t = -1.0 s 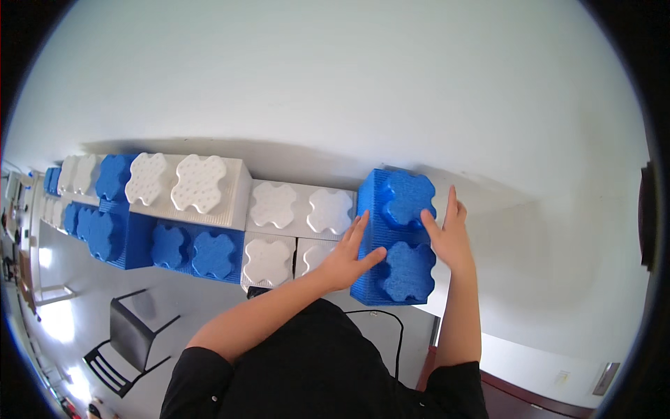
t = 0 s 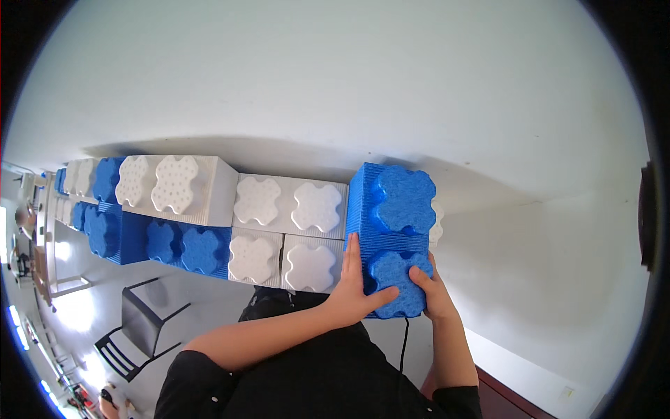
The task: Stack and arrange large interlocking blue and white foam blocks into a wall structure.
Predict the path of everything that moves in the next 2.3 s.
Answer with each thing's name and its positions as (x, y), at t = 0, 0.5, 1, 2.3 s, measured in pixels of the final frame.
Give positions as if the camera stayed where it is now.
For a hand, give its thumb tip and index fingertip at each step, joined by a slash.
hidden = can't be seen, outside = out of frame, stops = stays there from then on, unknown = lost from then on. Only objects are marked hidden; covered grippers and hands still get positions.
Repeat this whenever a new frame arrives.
left hand: (392, 291)/(346, 235) (385, 294)/(346, 237) (393, 295)/(347, 236) (411, 302)/(365, 244)
right hand: (412, 268)/(414, 244) (402, 272)/(412, 248) (412, 270)/(412, 248) (428, 276)/(423, 256)

